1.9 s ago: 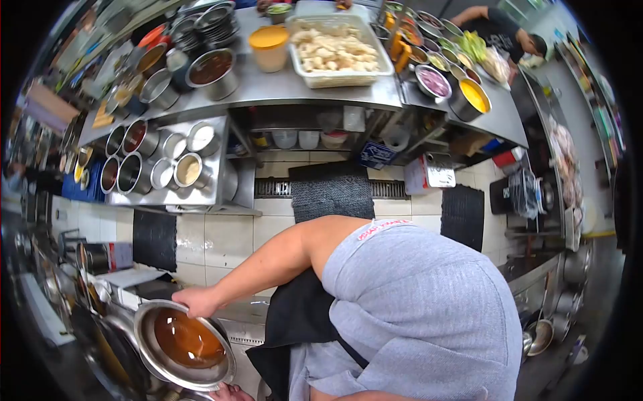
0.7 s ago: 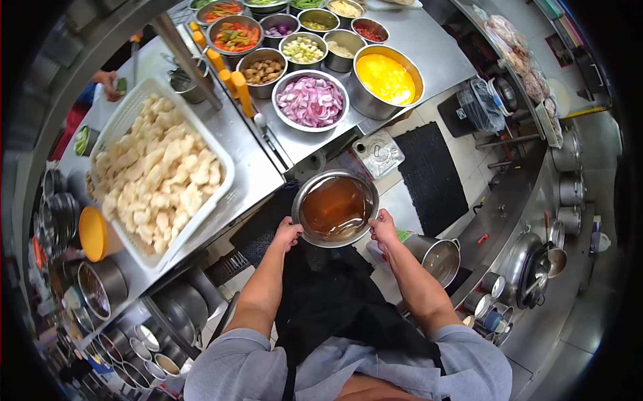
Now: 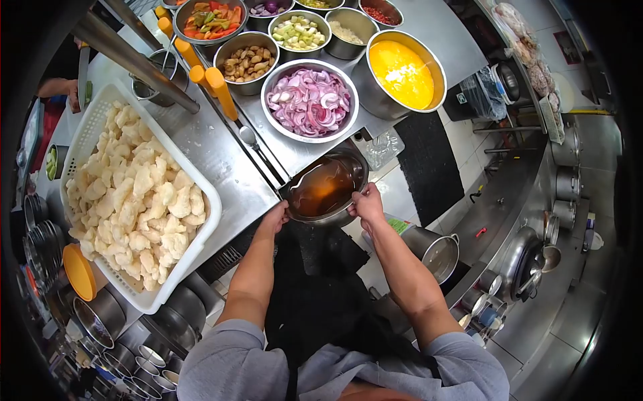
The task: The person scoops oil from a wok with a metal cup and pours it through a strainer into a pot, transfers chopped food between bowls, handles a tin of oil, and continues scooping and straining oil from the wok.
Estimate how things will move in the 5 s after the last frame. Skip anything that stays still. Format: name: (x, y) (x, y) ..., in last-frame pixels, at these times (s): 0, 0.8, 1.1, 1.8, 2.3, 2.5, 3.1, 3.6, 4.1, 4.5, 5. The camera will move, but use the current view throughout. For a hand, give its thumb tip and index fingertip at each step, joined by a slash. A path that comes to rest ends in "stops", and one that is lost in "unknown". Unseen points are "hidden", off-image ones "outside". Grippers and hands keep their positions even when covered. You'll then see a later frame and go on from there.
steel mixing bowl: (323, 186) (322, 185) (330, 172) (329, 180) (312, 227) (286, 272) outside outside stops
left hand: (288, 205)/(288, 198) (293, 194)/(294, 191) (292, 192)/(295, 189) (286, 199)/(292, 198) (279, 248)/(269, 244) (274, 315)/(261, 314) outside outside outside outside outside
right hand: (353, 193)/(361, 192) (318, 169)/(327, 166) (296, 191)/(297, 176) (298, 208)/(301, 191) (349, 246)/(352, 245) (335, 279)/(336, 277) outside outside outside outside outside

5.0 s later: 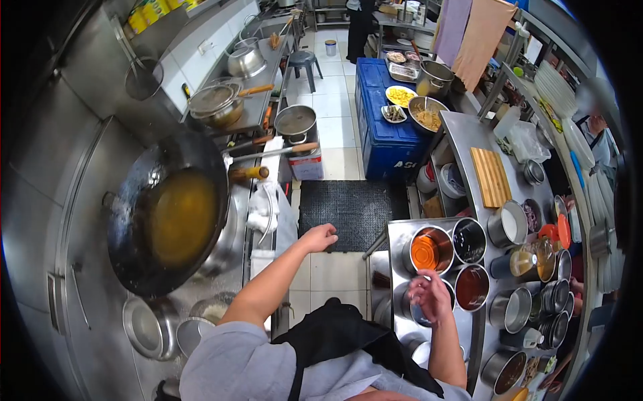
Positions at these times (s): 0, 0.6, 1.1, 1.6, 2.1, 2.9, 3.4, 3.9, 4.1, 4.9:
stacked mesh strainers with wooden handle: (214, 99) (214, 99) (214, 99) (214, 99) (214, 99) (216, 97) (212, 85) (159, 132) (114, 250) (191, 375)
left hand: (336, 239)/(335, 231) (303, 200)/(302, 194) (295, 190)/(294, 193) (311, 192)/(306, 197) (283, 159)/(277, 161) (259, 74)/(259, 79) (266, 66)/(261, 72) (233, 97)/(228, 105) (190, 191)/(190, 200) (230, 375)/(231, 372)
right hand: (436, 280)/(421, 273) (437, 178)/(423, 179) (373, 105)/(371, 108) (327, 101)/(318, 104) (306, 161)/(304, 167) (307, 78)/(303, 83) (301, 88)/(298, 93) (296, 95)/(292, 100) (296, 105)/(292, 110) (315, 118)/(314, 119)

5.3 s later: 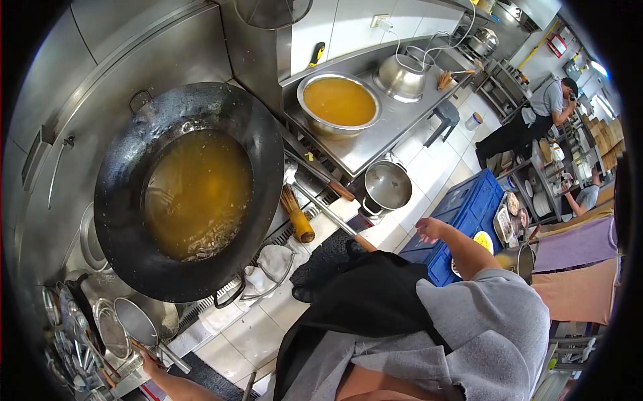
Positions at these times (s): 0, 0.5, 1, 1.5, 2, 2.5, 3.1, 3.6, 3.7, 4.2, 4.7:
wide steel basin of golden oil: (339, 102) (339, 102) (339, 102) (339, 102) (341, 102) (355, 99) (299, 136) (147, 319) (133, 339) (114, 395) outside
left hand: (138, 349)/(148, 352) (215, 288)/(214, 278) (327, 121)/(324, 125) (332, 118)/(326, 118) (331, 120)/(325, 118) (344, 122)/(338, 120) (278, 203)/(268, 206) (164, 390)/(159, 392) (154, 399)/outside outside outside
right hand: (419, 233)/(417, 228) (418, 148)/(412, 144) (383, 93)/(379, 93) (379, 96)/(378, 92) (381, 97)/(381, 92) (397, 88)/(396, 83) (371, 98)/(373, 92) (175, 236)/(173, 227) (145, 264)/(141, 257) (98, 350)/(93, 345) (94, 380)/(90, 377)

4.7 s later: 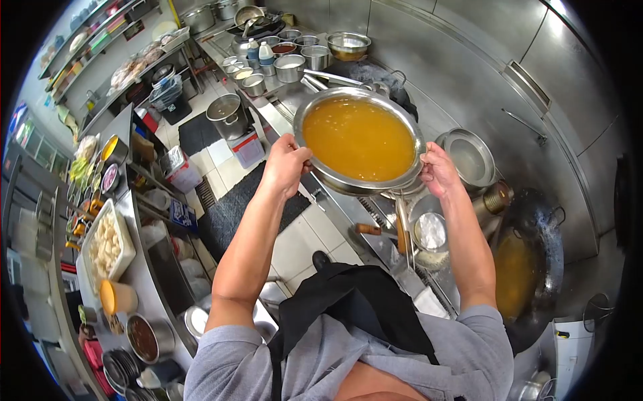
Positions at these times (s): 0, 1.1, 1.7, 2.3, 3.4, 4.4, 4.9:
wide steel basin of golden oil: (359, 138) (294, 35) (310, 17) (318, 18) (321, 28) stops
left hand: (310, 150)/(301, 149) (263, 31)/(262, 30) (287, 11)/(288, 9) (298, 12)/(299, 11) (273, 10)/(276, 10) (168, 148)/(168, 150) (178, 178)/(177, 181)
right hand: (421, 155)/(427, 153) (314, 37)/(318, 36) (317, 18)/(322, 17) (322, 19)/(326, 18) (313, 11)/(318, 12) (275, 139)/(277, 139) (212, 119)/(215, 124)

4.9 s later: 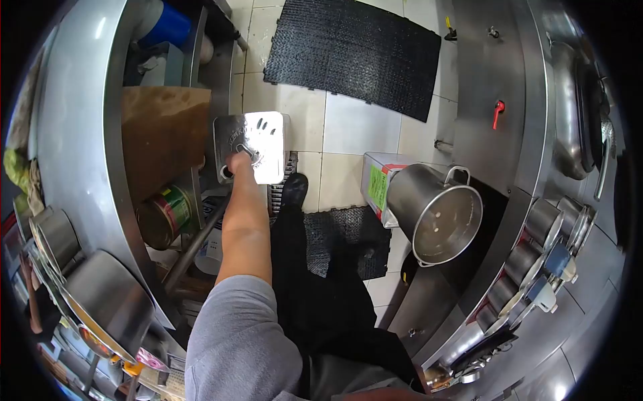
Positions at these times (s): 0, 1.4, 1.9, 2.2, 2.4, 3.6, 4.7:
white and red oil tin: (250, 148) outside outside outside outside (532, 380) (532, 380)
left hand: (243, 154)/(239, 157) outside unknown
right hand: (409, 362)/(406, 358) (395, 368)/(386, 362) outside outside outside outside outside

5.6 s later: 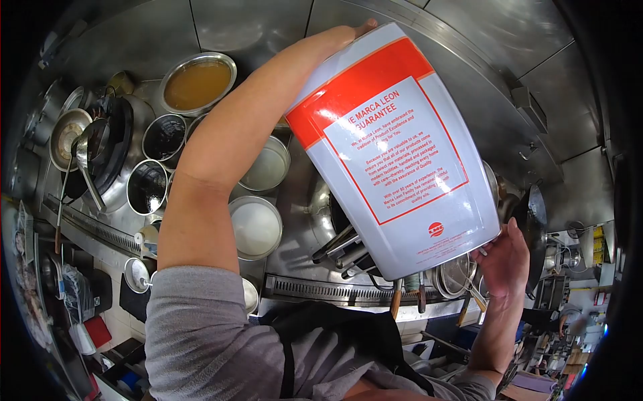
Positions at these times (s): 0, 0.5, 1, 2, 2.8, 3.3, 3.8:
white and red oil tin: (396, 152) (399, 153) (395, 156) (390, 158) (401, 158) (392, 157) (381, 156)
left hand: (383, 25)/(377, 55) (376, 27)/(377, 59) (367, 32)/(376, 60) (367, 30)/(372, 61) (374, 26)/(370, 53) (359, 28)/(359, 59) (348, 29)/(354, 60)
right hand: (516, 218)/(501, 218) (524, 209)/(507, 213) (518, 213)/(505, 220) (518, 209)/(501, 221) (519, 202)/(498, 214) (516, 195)/(499, 210) (511, 194)/(490, 207)

